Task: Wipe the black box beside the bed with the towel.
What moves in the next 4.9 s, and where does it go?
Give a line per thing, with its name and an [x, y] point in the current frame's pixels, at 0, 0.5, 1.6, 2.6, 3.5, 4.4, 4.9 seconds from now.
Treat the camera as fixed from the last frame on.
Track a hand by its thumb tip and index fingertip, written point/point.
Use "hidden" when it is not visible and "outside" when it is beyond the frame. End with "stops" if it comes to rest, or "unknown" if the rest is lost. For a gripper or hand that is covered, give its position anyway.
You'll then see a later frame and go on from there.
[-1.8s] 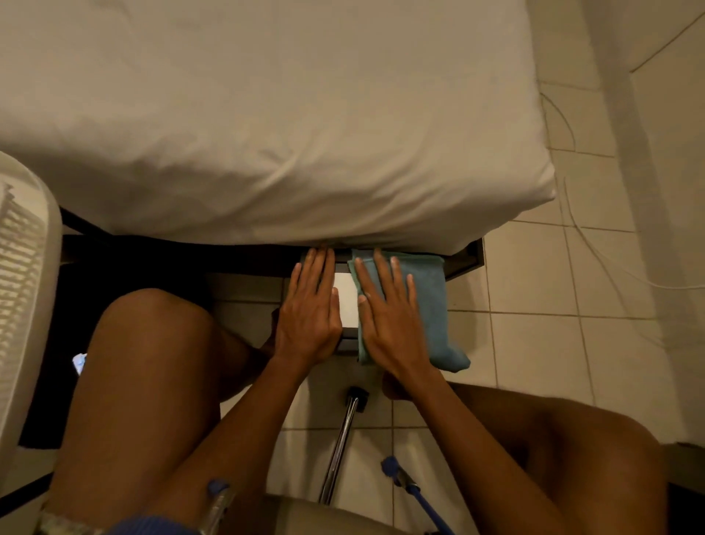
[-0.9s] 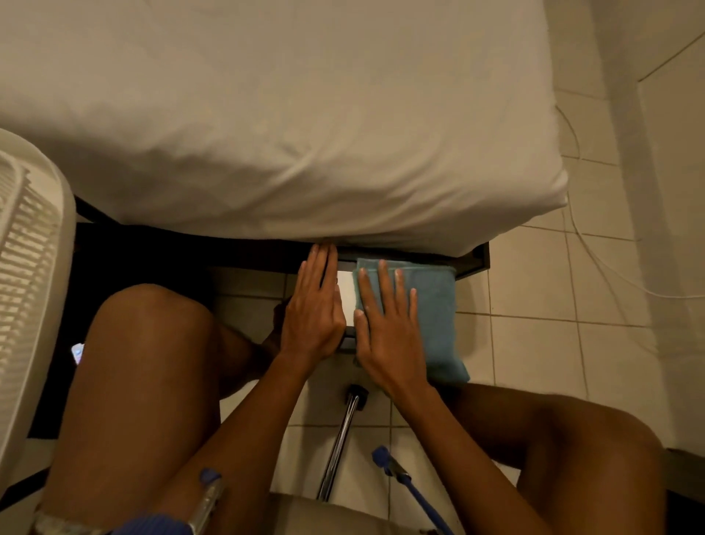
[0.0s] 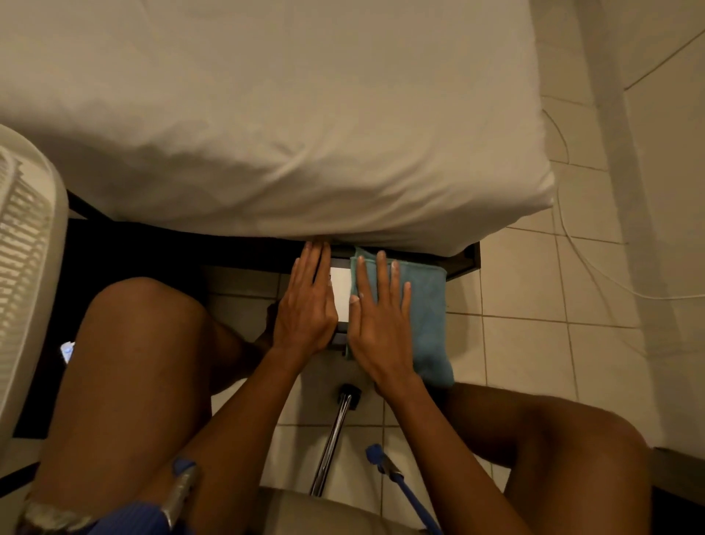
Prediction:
blue microfiber towel: [404, 317] [405, 326] [409, 328] [422, 314] [412, 318] [415, 313] [413, 321]
left hand: [326, 280]/[321, 244] [332, 279]/[321, 242] [337, 284]/[330, 246] [338, 284]/[336, 247] stops
right hand: [356, 299]/[369, 261] [356, 316]/[370, 275] [366, 314]/[382, 278] [396, 289]/[419, 260] [377, 288]/[403, 259] [404, 281]/[425, 258] [371, 310]/[377, 270]

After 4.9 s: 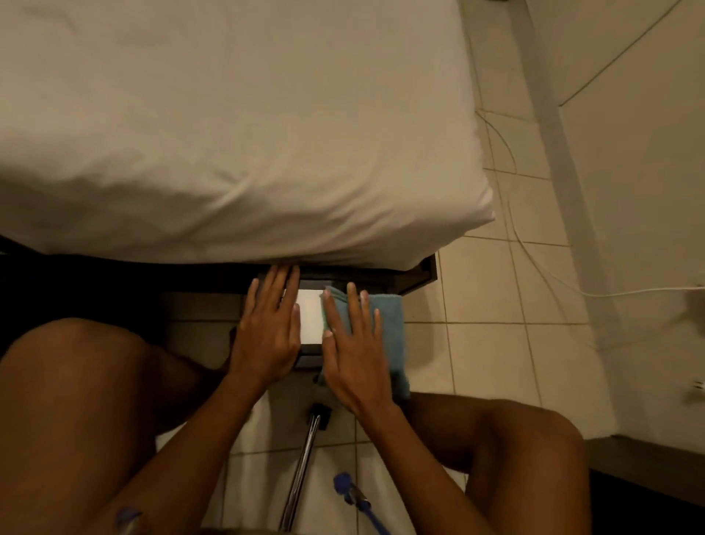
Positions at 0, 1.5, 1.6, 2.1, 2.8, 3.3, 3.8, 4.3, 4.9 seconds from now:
blue microfiber towel: [370, 338] [371, 350] [370, 359] [367, 360] [368, 342] [371, 333] stops
right hand: [328, 330]/[332, 290] [332, 352]/[338, 315] [331, 364]/[336, 327] [327, 368]/[331, 334] [329, 331]/[341, 296] [349, 306]/[371, 278] [349, 309]/[389, 283] [353, 297]/[383, 269] [336, 299]/[358, 269]

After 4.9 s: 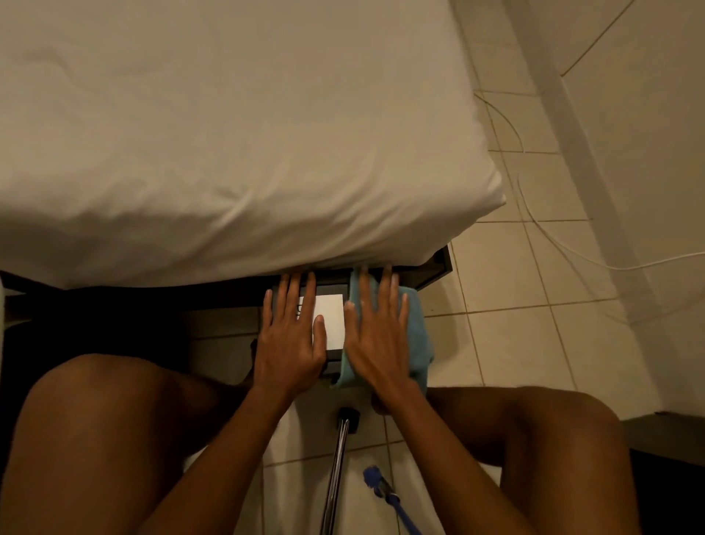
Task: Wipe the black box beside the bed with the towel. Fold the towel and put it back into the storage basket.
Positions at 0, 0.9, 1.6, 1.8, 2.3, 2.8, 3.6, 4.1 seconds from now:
blue microfiber towel: [388, 333] [368, 332] [385, 345] [385, 340] [410, 357] [528, 356] outside outside
left hand: [317, 318]/[306, 276] [316, 317]/[307, 278] [365, 363]/[337, 347] [365, 364]/[338, 357] [373, 361]/[361, 371] [545, 309]/[519, 327] [695, 407]/[649, 300] [695, 430]/[648, 330]
right hand: [351, 303]/[370, 270] [370, 299]/[383, 270] [370, 289]/[375, 270] [367, 289]/[372, 283] [435, 288]/[436, 286] outside unknown

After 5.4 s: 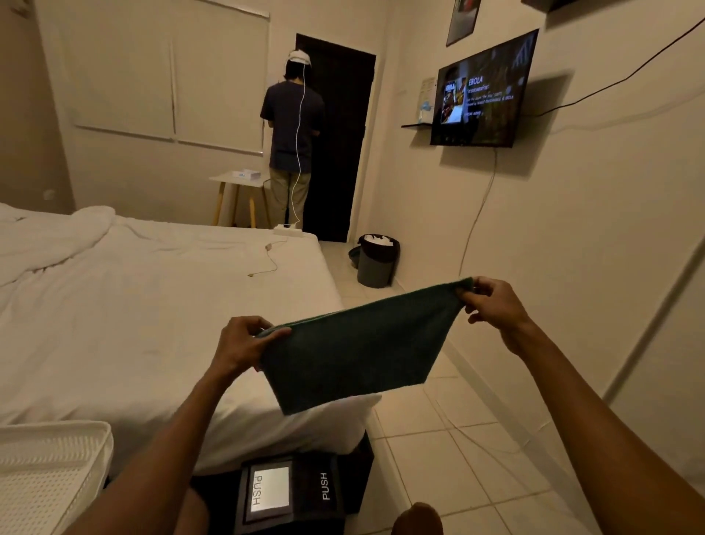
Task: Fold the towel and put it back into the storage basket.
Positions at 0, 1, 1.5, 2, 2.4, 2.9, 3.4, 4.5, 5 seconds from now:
blue microfiber towel: [358, 347] [354, 356] [343, 368] [348, 372] [347, 381] [362, 354] [359, 356] [102, 366] outside
left hand: [289, 328]/[277, 338] [336, 293]/[329, 301] [342, 314]/[340, 317] [325, 298]/[344, 322] [337, 318]/[339, 322] [337, 365]/[335, 348] [318, 331]/[321, 329] [37, 306]/[39, 302] outside
right hand: [460, 291]/[456, 288] [398, 288]/[402, 289] [354, 307]/[354, 305] [343, 324]/[347, 314] [359, 321]/[357, 317] [380, 294]/[372, 290] [408, 303]/[401, 297] [187, 318]/[186, 316] [78, 376]/[73, 375]

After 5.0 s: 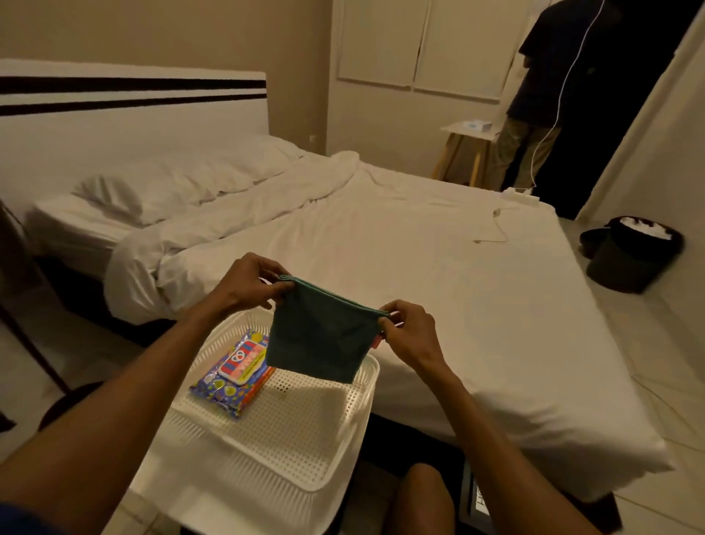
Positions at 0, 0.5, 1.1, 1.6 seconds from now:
blue microfiber towel: [322, 331] [312, 365] [290, 414] [293, 423]
left hand: [289, 285]/[290, 282] [271, 344]/[271, 337] [256, 411]/[239, 417] [286, 358]/[281, 355]
right hand: [378, 318]/[376, 316] [360, 375]/[355, 368] [307, 442]/[315, 443] [342, 382]/[342, 373]

